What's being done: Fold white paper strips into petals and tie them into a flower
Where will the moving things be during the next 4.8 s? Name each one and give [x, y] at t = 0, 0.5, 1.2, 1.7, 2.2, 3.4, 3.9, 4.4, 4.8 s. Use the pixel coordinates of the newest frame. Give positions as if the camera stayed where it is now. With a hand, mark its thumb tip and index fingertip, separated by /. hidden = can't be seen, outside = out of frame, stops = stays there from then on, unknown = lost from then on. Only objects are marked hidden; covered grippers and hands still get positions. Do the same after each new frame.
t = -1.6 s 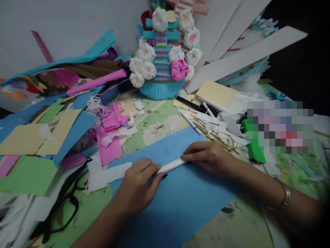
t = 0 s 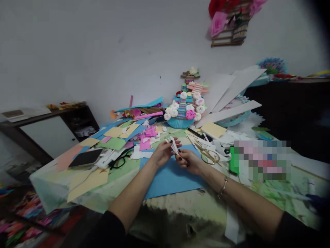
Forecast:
pleated white paper: [175, 147] [174, 149] [173, 152] [176, 153] [182, 160] [174, 164] [174, 153] [175, 152] [182, 152]
thin white string: hidden hidden hidden hidden hidden [178, 131] [190, 135] [189, 141] [188, 144]
left hand: [175, 143]/[177, 140] [173, 150]/[175, 139] [172, 152]/[172, 146] [178, 160]/[181, 154] [184, 170]/[185, 164] [175, 167]/[178, 164] [174, 153]/[177, 151] [180, 152]/[183, 150] [181, 156]/[181, 154]
right hand: [176, 155]/[175, 155] [176, 156]/[176, 157] [175, 159]/[177, 160] [178, 160]/[181, 160] [179, 157]/[177, 151] [177, 127]/[178, 128] [196, 136]/[198, 137] [192, 144]/[188, 146] [185, 158]/[183, 146]

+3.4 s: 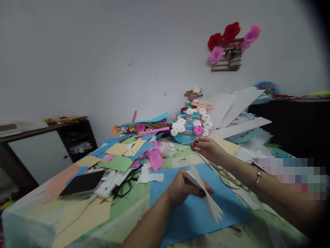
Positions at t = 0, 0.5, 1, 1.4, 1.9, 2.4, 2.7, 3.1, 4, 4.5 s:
pleated white paper: [205, 192] [199, 176] [197, 174] [204, 173] [206, 175] [206, 174] [208, 174] [217, 186] [213, 180] [218, 192]
thin white string: [197, 148] [219, 153] [211, 160] [209, 164] [208, 169] [206, 174] [207, 174] [205, 176] [196, 169] [194, 173]
left hand: [207, 196]/[209, 191] [201, 176]/[200, 173] [204, 174]/[204, 170] [203, 179]/[202, 177] [202, 178]/[202, 177] [204, 179]/[205, 177] [205, 177]/[205, 185] [216, 188]/[218, 196] [213, 184]/[213, 184] [220, 195]/[213, 194]
right hand: [196, 144]/[196, 144] [227, 155]/[229, 156] [215, 164]/[210, 166] [210, 181]/[204, 166] [207, 179]/[205, 174] [209, 176]/[207, 174] [209, 177]/[207, 174] [218, 173]/[212, 170] [220, 180]/[204, 153] [219, 189]/[201, 167]

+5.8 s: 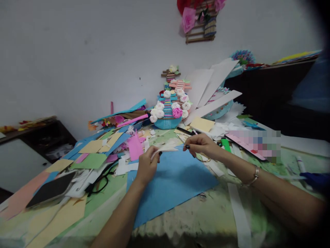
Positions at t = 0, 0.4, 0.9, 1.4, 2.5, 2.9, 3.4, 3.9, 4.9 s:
pleated white paper: [162, 148] [160, 147] [161, 153] [178, 166] [182, 172] [179, 170] [174, 159] [164, 151] [166, 154]
thin white string: [175, 147] [167, 159] [171, 157] [177, 160] [175, 165] [174, 167] [172, 160] [169, 156] [170, 160]
left hand: [162, 152]/[161, 156] [161, 150]/[160, 154] [163, 151]/[165, 154] [175, 168]/[175, 171] [180, 171]/[178, 175] [175, 170]/[174, 175] [168, 163]/[168, 168] [164, 155]/[165, 156] [171, 157]/[172, 157]
right hand: [185, 147]/[185, 152] [179, 169]/[173, 174] [177, 163]/[178, 170] [180, 156]/[188, 160] [178, 165]/[183, 167] [177, 160]/[190, 160] [181, 151]/[188, 156] [174, 162]/[176, 160] [175, 155]/[167, 150]

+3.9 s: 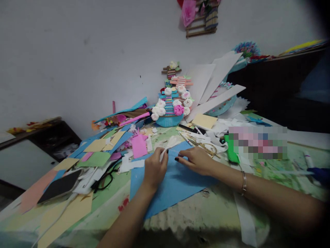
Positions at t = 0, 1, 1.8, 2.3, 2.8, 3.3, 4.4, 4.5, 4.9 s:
pleated white paper: [167, 148] [169, 151] [174, 156] [172, 154] [171, 156] [169, 156] [172, 158] stops
thin white string: [171, 153] [172, 157] [177, 161] [176, 157] [176, 158] [176, 156] [177, 150] [177, 153] [175, 158]
left hand: [166, 153]/[167, 154] [173, 155]/[174, 155] [177, 159]/[178, 159] [175, 156]/[177, 150] [175, 155]/[175, 153] [174, 155]/[173, 152] [180, 157]/[175, 156] [180, 158]/[175, 157] [173, 161]/[170, 160]
right hand: [176, 159]/[179, 158] [178, 152]/[169, 147] [178, 157]/[176, 160] [179, 158]/[179, 161] [180, 159]/[180, 160] [182, 155]/[181, 157] [182, 150]/[179, 153] [180, 153]/[178, 154] [180, 159]/[177, 160]

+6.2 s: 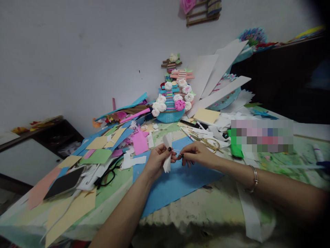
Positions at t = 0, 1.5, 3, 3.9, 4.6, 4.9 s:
left hand: [175, 148]/[173, 149] [173, 155]/[177, 148] [174, 148]/[171, 146] [177, 151]/[176, 146] [178, 148]/[177, 148] [177, 147]/[175, 149]
right hand: [183, 157]/[179, 162] [182, 152]/[181, 156] [179, 157]/[177, 161] [179, 156]/[179, 160] [182, 151]/[182, 155] [184, 152]/[184, 154]

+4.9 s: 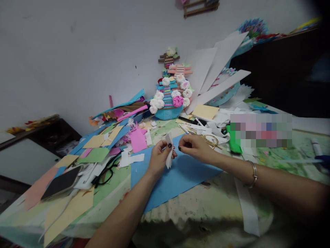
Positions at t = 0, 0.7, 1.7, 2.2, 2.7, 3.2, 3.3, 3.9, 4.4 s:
pleated white paper: [169, 150] [169, 150] [175, 156] [171, 155] [169, 151] [172, 156] [172, 156] [173, 155] [174, 154]
left hand: [175, 144]/[173, 146] [175, 143]/[174, 146] [183, 155]/[180, 150] [178, 147]/[175, 147] [173, 146]/[170, 144] [179, 149]/[175, 148] [180, 149]/[176, 148] [181, 150]/[175, 147] [181, 153]/[176, 146]
right hand: [182, 148]/[182, 151] [183, 149]/[187, 151] [179, 147]/[183, 151] [180, 148]/[178, 144] [177, 151]/[176, 151] [178, 145]/[177, 147] [178, 146]/[178, 146] [176, 150]/[178, 150] [180, 147]/[180, 149]

